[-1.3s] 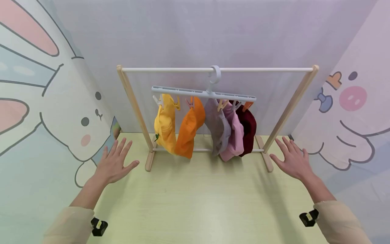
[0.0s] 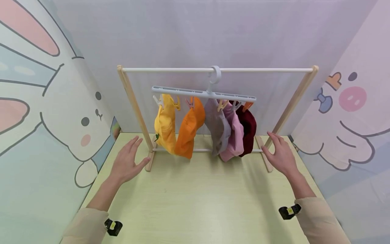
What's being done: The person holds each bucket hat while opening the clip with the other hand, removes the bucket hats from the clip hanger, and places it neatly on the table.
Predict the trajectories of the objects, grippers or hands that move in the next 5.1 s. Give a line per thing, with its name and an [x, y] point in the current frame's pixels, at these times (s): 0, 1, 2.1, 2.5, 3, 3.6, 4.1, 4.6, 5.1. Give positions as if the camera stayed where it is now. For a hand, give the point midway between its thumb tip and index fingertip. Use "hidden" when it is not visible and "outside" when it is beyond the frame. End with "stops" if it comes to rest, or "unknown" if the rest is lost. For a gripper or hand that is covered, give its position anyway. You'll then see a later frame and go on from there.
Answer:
left hand: [143, 150] [151, 139] [155, 131] [157, 129] [158, 129] [160, 129] [161, 130] [160, 134] [161, 137]
right hand: [268, 140] [259, 132] [236, 127] [228, 122] [217, 118] [204, 115] [195, 115] [188, 115] [181, 113]

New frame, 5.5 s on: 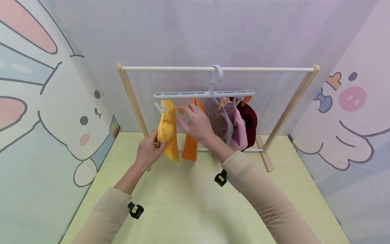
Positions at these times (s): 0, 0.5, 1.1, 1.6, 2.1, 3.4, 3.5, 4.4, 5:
yellow bucket hat: [169, 131] [169, 135] [171, 141] [173, 146] [174, 149] [173, 149] [173, 149] [174, 151] [174, 153]
left hand: [162, 140] [162, 143] [163, 147] [166, 152] [168, 155] [166, 153] stops
right hand: [177, 114] [169, 114] [164, 114] [164, 115] [163, 116] [165, 117] stops

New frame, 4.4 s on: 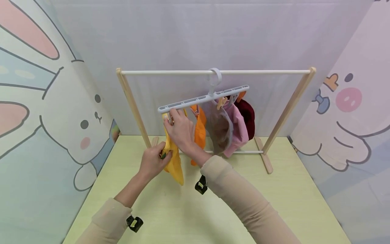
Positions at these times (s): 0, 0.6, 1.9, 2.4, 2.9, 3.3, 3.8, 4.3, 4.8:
yellow bucket hat: [174, 152] [174, 154] [171, 156] [165, 155] [160, 153] [156, 154] [150, 157] [143, 161] [135, 166]
left hand: [167, 154] [166, 152] [164, 149] [158, 149] [152, 149] [148, 152] [140, 156] [132, 160] [123, 164]

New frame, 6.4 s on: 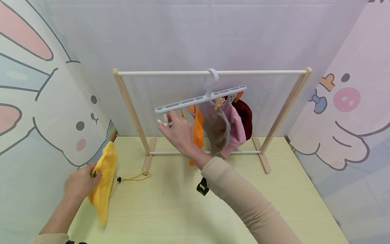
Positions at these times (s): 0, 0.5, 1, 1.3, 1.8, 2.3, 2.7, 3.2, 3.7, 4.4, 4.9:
yellow bucket hat: [105, 182] [101, 186] [106, 187] [106, 189] [113, 168] [103, 176] [97, 182] [99, 185] [100, 187] stops
left hand: [94, 173] [92, 176] [102, 179] [106, 178] [110, 179] [113, 180] [116, 184] [120, 188] [123, 190] [122, 191] [123, 187]

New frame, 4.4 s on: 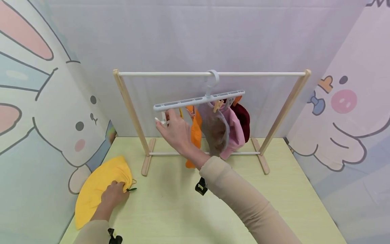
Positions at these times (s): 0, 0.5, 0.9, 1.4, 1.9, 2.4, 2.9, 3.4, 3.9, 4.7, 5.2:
left hand: [122, 191] [123, 187] [126, 180] [137, 171] [144, 168] [146, 165] [150, 164] [156, 163] [165, 162] [181, 153] [189, 148]
right hand: [159, 119] [158, 116] [158, 114] [159, 113] [159, 112] [160, 113] [167, 112] [175, 114] [185, 114] [197, 113] [199, 113]

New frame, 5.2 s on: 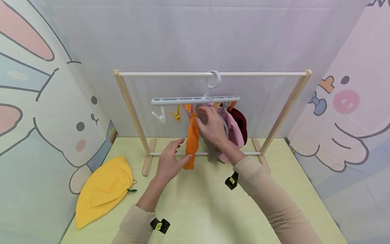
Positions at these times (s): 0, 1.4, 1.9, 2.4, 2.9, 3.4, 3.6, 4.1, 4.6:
left hand: [187, 149] [194, 143] [190, 146] [188, 145] [187, 147] [190, 149] stops
right hand: [197, 113] [197, 113] [196, 112] [193, 112] [189, 112] stops

